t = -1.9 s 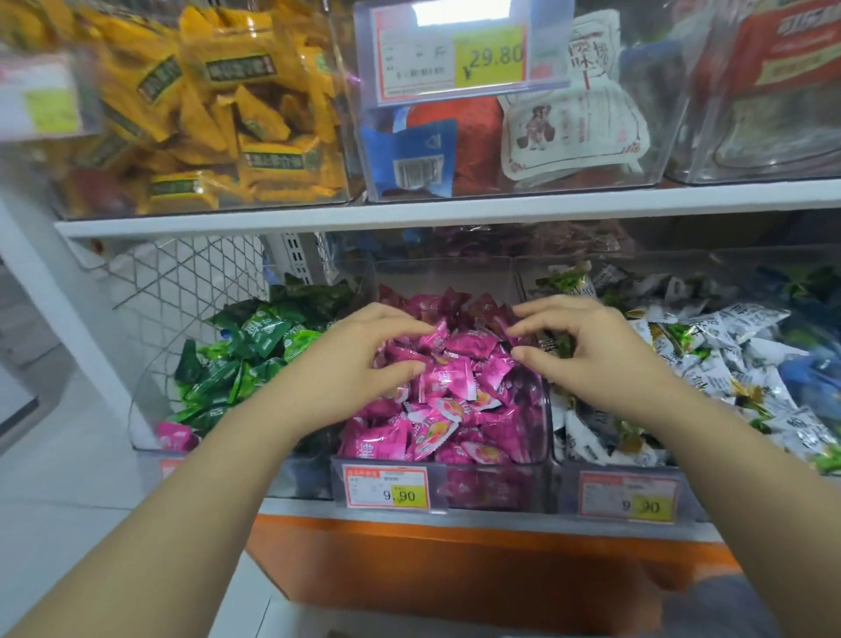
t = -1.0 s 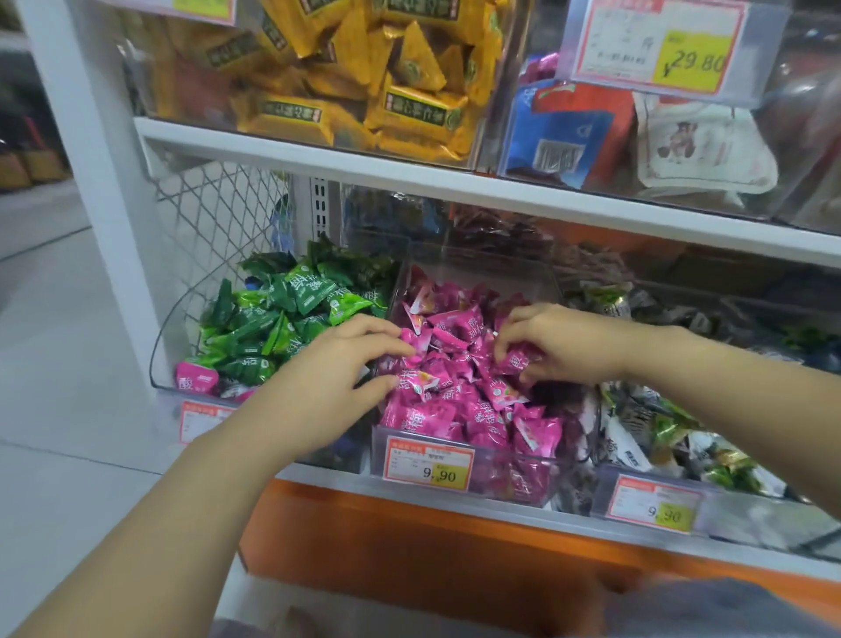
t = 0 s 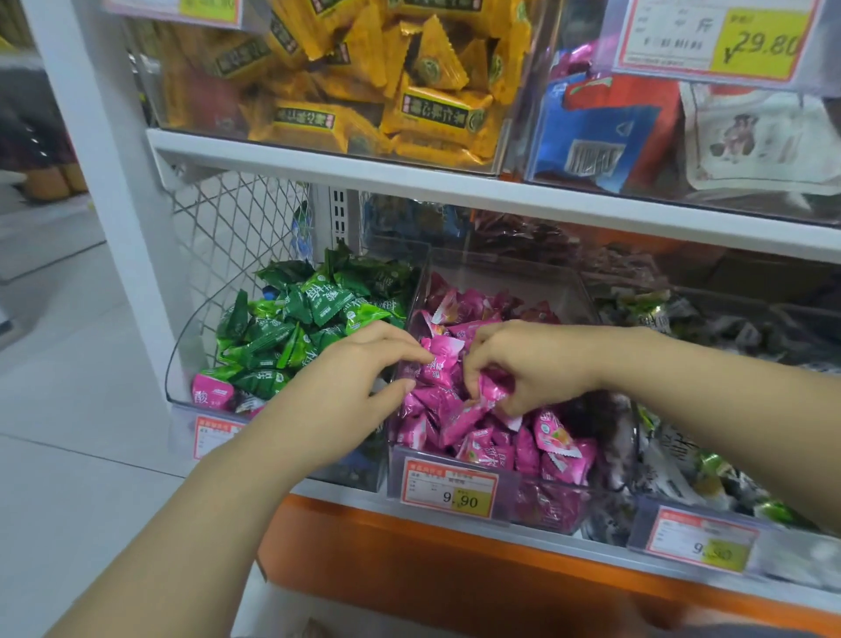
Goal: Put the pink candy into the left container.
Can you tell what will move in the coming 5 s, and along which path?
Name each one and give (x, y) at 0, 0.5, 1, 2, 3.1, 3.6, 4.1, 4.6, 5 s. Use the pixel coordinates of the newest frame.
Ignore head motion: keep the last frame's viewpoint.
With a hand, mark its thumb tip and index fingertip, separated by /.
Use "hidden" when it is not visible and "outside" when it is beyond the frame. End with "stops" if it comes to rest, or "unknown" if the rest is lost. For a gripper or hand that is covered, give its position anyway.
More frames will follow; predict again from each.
left hand: (418, 378)/(444, 356) (417, 374)/(445, 351) (416, 374)/(444, 352) (406, 361)/(443, 346) (407, 332)/(422, 325) (409, 309)/(423, 306) (259, 319)/(285, 312) (174, 378)/(203, 367) (189, 379)/(224, 353)
right hand: (495, 416)/(465, 399) (521, 397)/(482, 356) (459, 457)/(414, 443) (451, 350)/(435, 304) (495, 375)/(481, 311) (414, 341)/(404, 331) (391, 334)/(386, 328) (292, 402)/(265, 376) (319, 379)/(284, 364)

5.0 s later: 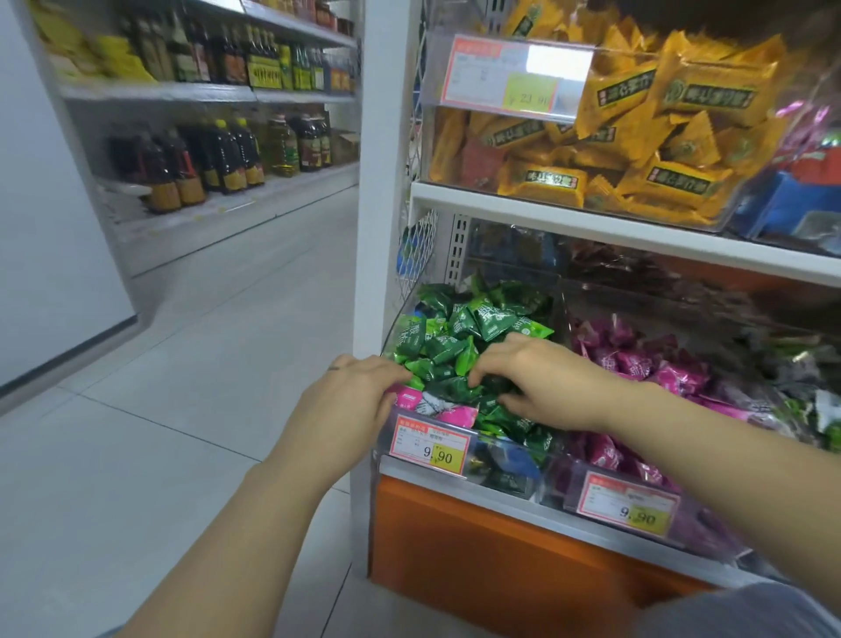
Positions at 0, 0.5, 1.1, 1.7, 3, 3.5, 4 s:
pink wrapped candy: (407, 397) (407, 397) (426, 370) (596, 362) hidden hidden hidden
pink wrapped candy: (457, 417) (457, 417) (478, 359) (612, 398) hidden hidden hidden
blue and green wrapped candy: (516, 460) (516, 460) (516, 460) (516, 460) (513, 459) (512, 391) (428, 335)
left hand: (392, 384)/(414, 364) (403, 376)/(422, 370) (419, 333)/(424, 339) (541, 354)/(565, 350) (480, 406)/(518, 399) (500, 400)/(512, 353) (422, 347)/(432, 329)
right hand: (495, 393)/(462, 378) (466, 424)/(431, 402) (486, 374)/(471, 353) (612, 383)/(590, 372) (521, 450)/(505, 449) (516, 384)/(507, 384) (468, 425)/(448, 396)

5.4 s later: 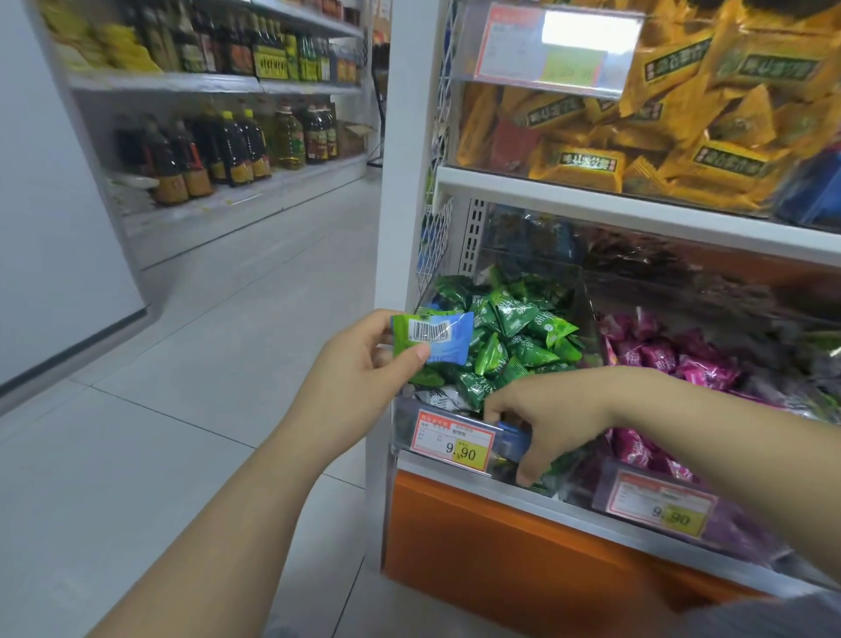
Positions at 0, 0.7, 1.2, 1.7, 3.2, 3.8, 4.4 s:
blue and green wrapped candy: (432, 337) (635, 386) outside hidden hidden hidden hidden
blue and green wrapped candy: (510, 442) (704, 427) outside hidden hidden hidden hidden
white wrapped candy: (443, 399) (443, 399) (443, 399) (443, 399) (443, 399) (443, 399) (436, 351)
left hand: (427, 344)/(433, 331) (602, 394)/(614, 376) outside outside (406, 371)/(430, 362) (409, 365)/(428, 357) (441, 353)/(449, 330)
right hand: (513, 483)/(494, 439) (686, 442)/(653, 319) outside outside (477, 367)/(450, 360) (475, 414)/(455, 380) (462, 336)/(448, 337)

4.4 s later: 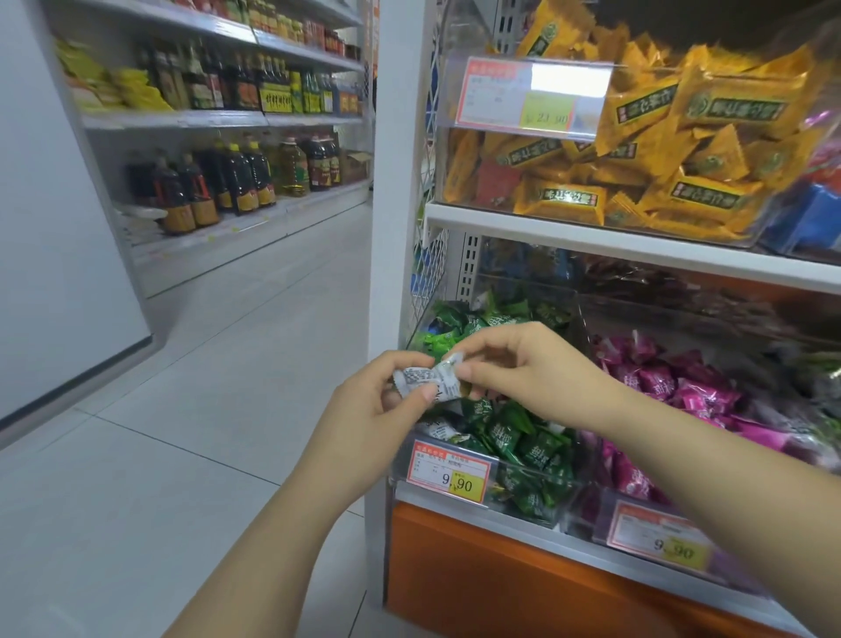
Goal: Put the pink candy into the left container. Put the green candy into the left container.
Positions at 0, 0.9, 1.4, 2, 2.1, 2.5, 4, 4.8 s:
white wrapped candy: (428, 381) (377, 362) (402, 381) (635, 398) (698, 381) outside hidden hidden
white wrapped candy: (444, 431) (448, 431) (473, 410) (692, 414) (765, 399) outside hidden hidden
left hand: (433, 384)/(441, 361) (385, 364)/(386, 349) (414, 383)/(413, 362) (637, 400)/(652, 390) (695, 384)/(726, 369) (744, 435)/(751, 408) (499, 385)/(520, 376) (445, 373)/(465, 359)
right hand: (454, 366)/(441, 368) (430, 480)/(421, 423) (448, 413)/(478, 407) (644, 417)/(637, 391) (705, 401)/(708, 380) outside (574, 401)/(553, 389) (505, 413)/(479, 391)

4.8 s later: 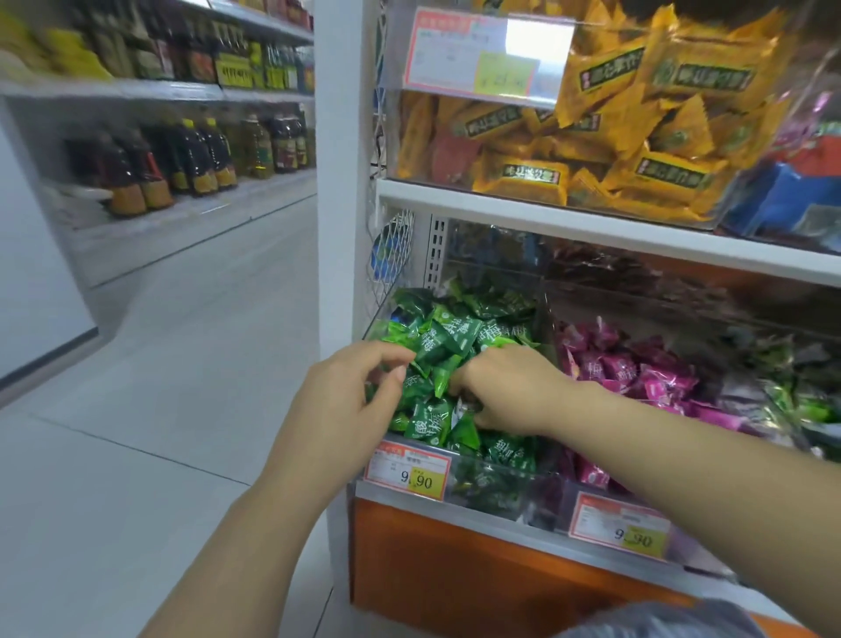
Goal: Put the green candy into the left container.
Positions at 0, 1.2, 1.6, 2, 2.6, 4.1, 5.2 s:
white wrapped candy: hidden (333, 325) (350, 327) (339, 328) (359, 331) (531, 350) hidden
white wrapped candy: hidden hidden hidden (417, 395) (417, 395) (538, 370) hidden
left hand: (401, 365)/(423, 350) (343, 330)/(342, 286) (367, 331)/(367, 293) (352, 333)/(353, 294) (374, 337)/(375, 297) (562, 363)/(558, 302) outside/(820, 368)
right hand: (468, 404)/(442, 382) (453, 429)/(432, 399) (419, 389)/(399, 379) (446, 425)/(427, 401) (399, 418)/(408, 364) (633, 379)/(638, 355) outside

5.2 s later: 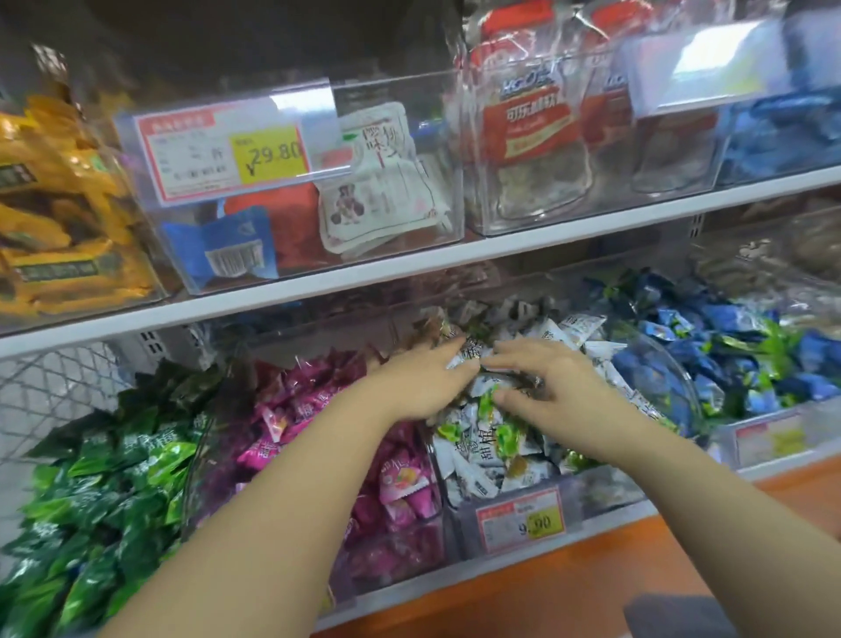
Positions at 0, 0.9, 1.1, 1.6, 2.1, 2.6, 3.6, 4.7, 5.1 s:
white wrapped candy: hidden hidden hidden hidden hidden hidden hidden (155, 425) (399, 333)
left hand: (476, 356)/(465, 326) (461, 372)/(468, 342) (450, 391)/(456, 345) (331, 384)/(349, 362) (164, 468)/(183, 432) (147, 512)/(158, 493) (152, 557)/(168, 462) (140, 417)/(148, 414) (234, 428)/(251, 416)
right hand: (486, 389)/(473, 354) (483, 390)/(482, 330) (479, 397)/(476, 347) (355, 396)/(346, 361) (164, 488)/(173, 447) (161, 485)/(167, 454) (160, 489)/(166, 449) (142, 464)/(140, 410) (401, 341)/(398, 320)

